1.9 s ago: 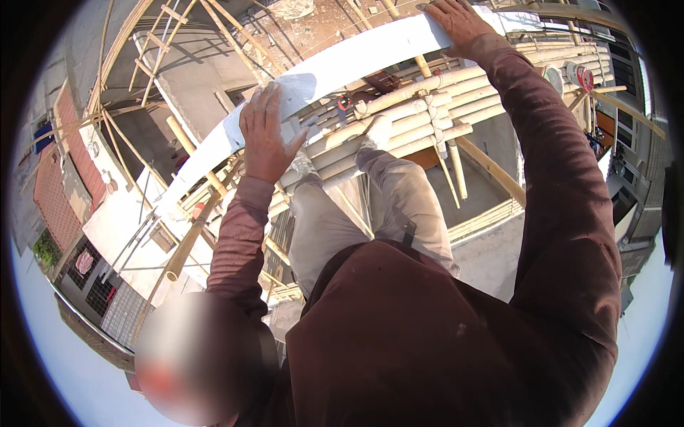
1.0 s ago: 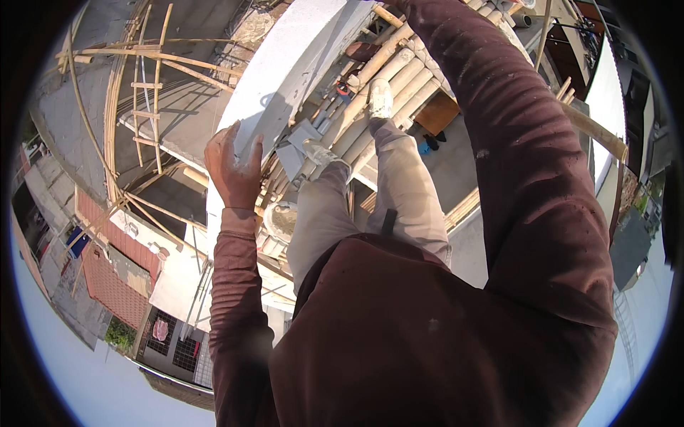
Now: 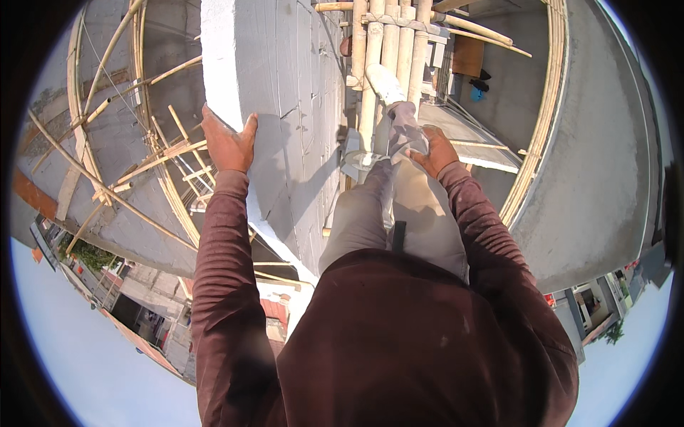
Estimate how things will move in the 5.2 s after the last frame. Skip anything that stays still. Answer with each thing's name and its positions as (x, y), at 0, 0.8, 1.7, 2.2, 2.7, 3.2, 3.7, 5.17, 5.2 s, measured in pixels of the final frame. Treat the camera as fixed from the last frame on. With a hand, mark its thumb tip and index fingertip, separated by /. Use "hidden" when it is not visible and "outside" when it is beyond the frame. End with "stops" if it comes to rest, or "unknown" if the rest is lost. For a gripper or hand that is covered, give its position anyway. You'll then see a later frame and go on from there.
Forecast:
wooden-handled hammer: hidden hidden (373, 179) (383, 179) (330, 267) (298, 173) (314, 208) (288, 116) (292, 117)
large white concrete block: (233, 59) (286, 184) (286, 184) (286, 184) (286, 184) (286, 184) (235, 57) stops
left hand: (255, 115)/(207, 103) (361, 255)/(360, 255) (383, 176)/(379, 188) (396, 180)/(391, 182) (352, 277)/(336, 270) (253, 192)/(246, 148) (257, 141)/(218, 130) stops
right hand: (409, 154)/(422, 128) (253, 78)/(235, 59) (220, 44)/(198, 20) (235, 64)/(225, 42) (272, 117)/(248, 97) (335, 217)/(329, 210) (303, 210)/(304, 219) (281, 116)/(282, 124) (285, 117)/(286, 125)

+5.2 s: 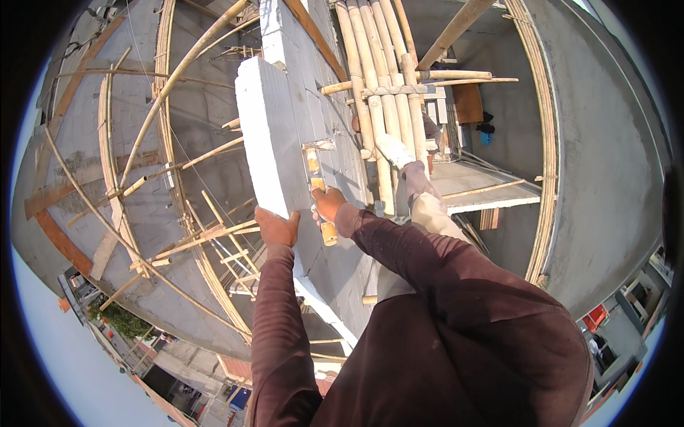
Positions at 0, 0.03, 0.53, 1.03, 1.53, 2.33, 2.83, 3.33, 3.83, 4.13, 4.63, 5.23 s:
wooden-handled hammer: (317, 186) (321, 186) (424, 158) (430, 130) (396, 103) outside (308, 132) (315, 24) (294, 46) (300, 47) (301, 58) (297, 52)
large white concrete block: (267, 139) (268, 140) (266, 142) (263, 143) (263, 143) (265, 115) stops
left hand: (296, 213)/(260, 205) (296, 214)/(260, 205) (287, 165)/(257, 170) (294, 146)/(261, 150) (295, 147)/(261, 150) (288, 165)/(252, 167) (287, 166)/(250, 173) stops
right hand: (312, 187)/(313, 194) (315, 187)/(317, 195) (424, 164)/(427, 174) (436, 138)/(445, 144) (403, 108)/(413, 114) outside (306, 129)/(305, 140) (319, 25)/(327, 27) (294, 39)/(301, 43) (302, 44)/(306, 41) (302, 54)/(308, 54) (295, 49)/(303, 51)

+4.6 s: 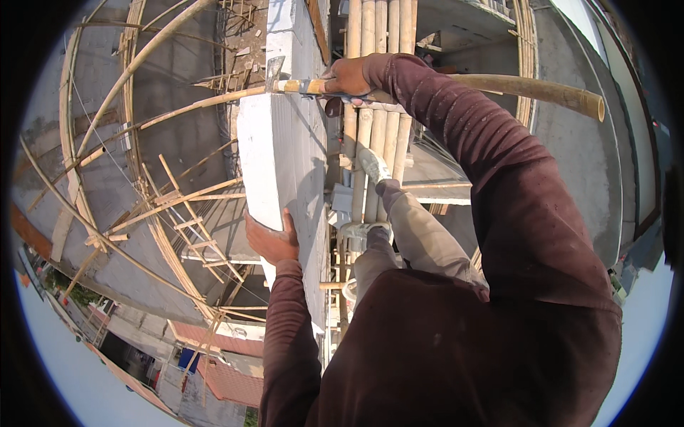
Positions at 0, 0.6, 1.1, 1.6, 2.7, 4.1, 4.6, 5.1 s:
wooden-handled hammer: (315, 86) (311, 76) (331, 92) (388, 203) (392, 226) (316, 243) (345, 224) (425, 189)
large white concrete block: (267, 160) (266, 159) (265, 155) (264, 154) (279, 221) (278, 209) (276, 199) (284, 190)
left hand: (287, 210)/(244, 214) (284, 211)/(243, 213) (281, 210)/(238, 213) (279, 204)/(235, 207) (305, 292)/(293, 292) (299, 283)/(284, 281) (302, 284)/(285, 283) (303, 224)/(263, 225)
right hand: (319, 87)/(323, 80) (311, 75)/(317, 72) (341, 99)/(340, 90) (394, 224)/(396, 210) (419, 245)/(418, 226) (316, 238)/(315, 229) (368, 226)/(357, 204) (449, 213)/(454, 198)

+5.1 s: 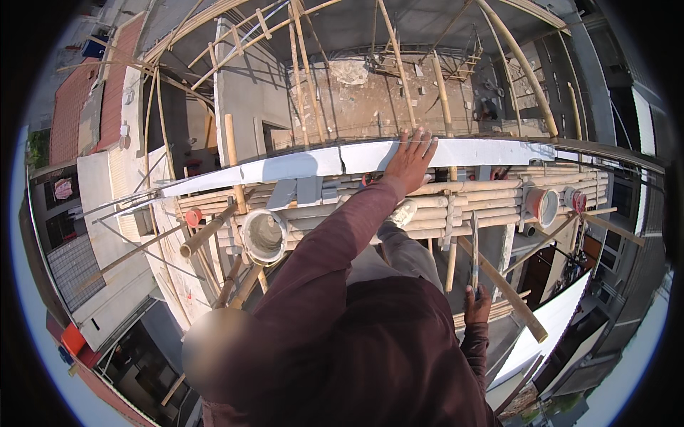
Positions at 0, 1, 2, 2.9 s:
wooden-handled hammer: (474, 265) (477, 271) (505, 217) (480, 174)
left hand: (429, 176)/(435, 141) (426, 169)/(426, 132) (412, 180)/(410, 138) (412, 179)/(410, 135)
right hand: (468, 287)/(471, 286) (473, 282)/(464, 288) (521, 233)/(521, 216) (498, 188)/(500, 185)

